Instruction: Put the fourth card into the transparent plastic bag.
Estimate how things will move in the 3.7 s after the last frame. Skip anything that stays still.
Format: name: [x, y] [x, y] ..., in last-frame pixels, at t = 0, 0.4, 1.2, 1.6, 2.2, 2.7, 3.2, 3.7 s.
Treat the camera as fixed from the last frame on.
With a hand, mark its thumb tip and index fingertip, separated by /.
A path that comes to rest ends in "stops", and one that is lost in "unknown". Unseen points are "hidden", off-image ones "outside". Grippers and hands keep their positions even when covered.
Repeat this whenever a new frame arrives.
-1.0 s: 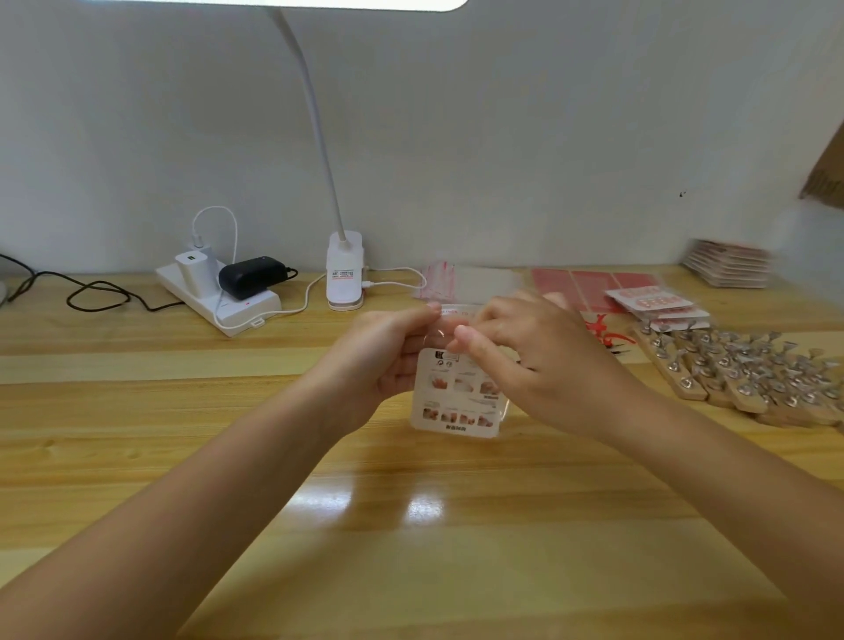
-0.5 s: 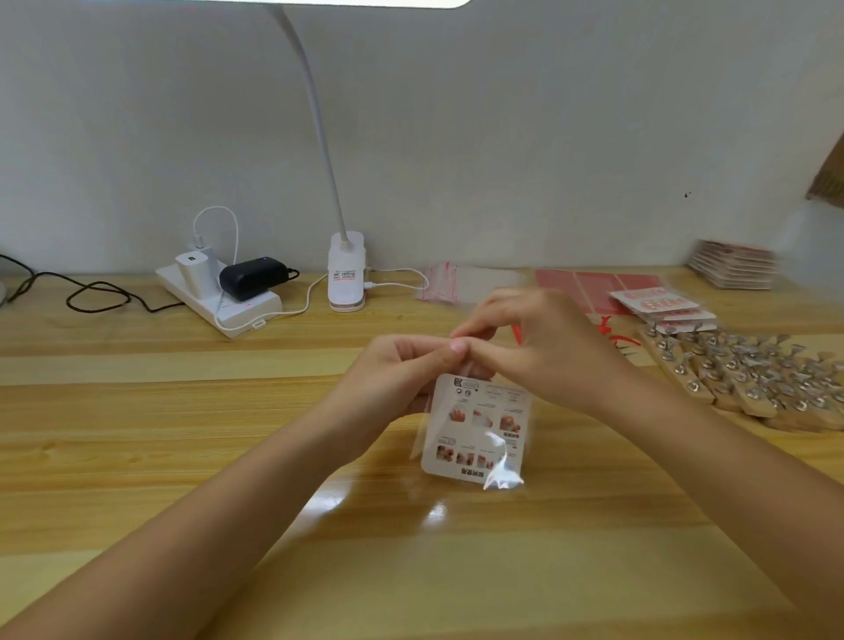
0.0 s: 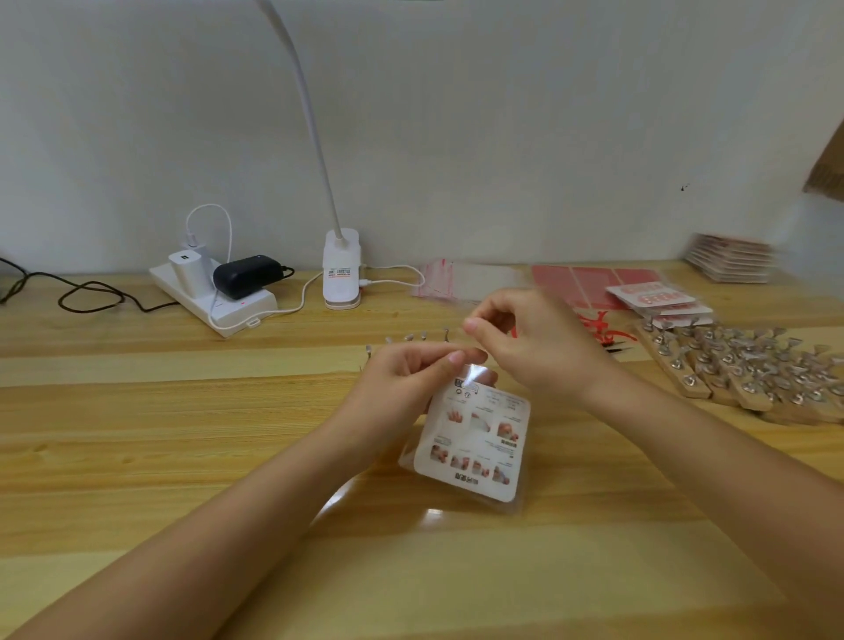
nail card in clear plastic bag: [473, 439] [467, 413] [473, 419] [476, 451] [474, 453] [466, 452] [482, 379] [660, 263]
left hand: [467, 355]/[491, 351] [437, 347]/[461, 340] [446, 356]/[465, 345] [437, 407]/[446, 406] [455, 418]/[450, 426] [409, 449]/[440, 434] [467, 404]/[459, 403] [454, 389]/[407, 430]
right hand: [458, 317]/[458, 336] [601, 264]/[591, 271] [491, 364]/[492, 357] [508, 409]/[506, 413] [538, 432]/[512, 429] [512, 443]/[482, 429] [519, 388]/[505, 382] [692, 251]/[704, 226]

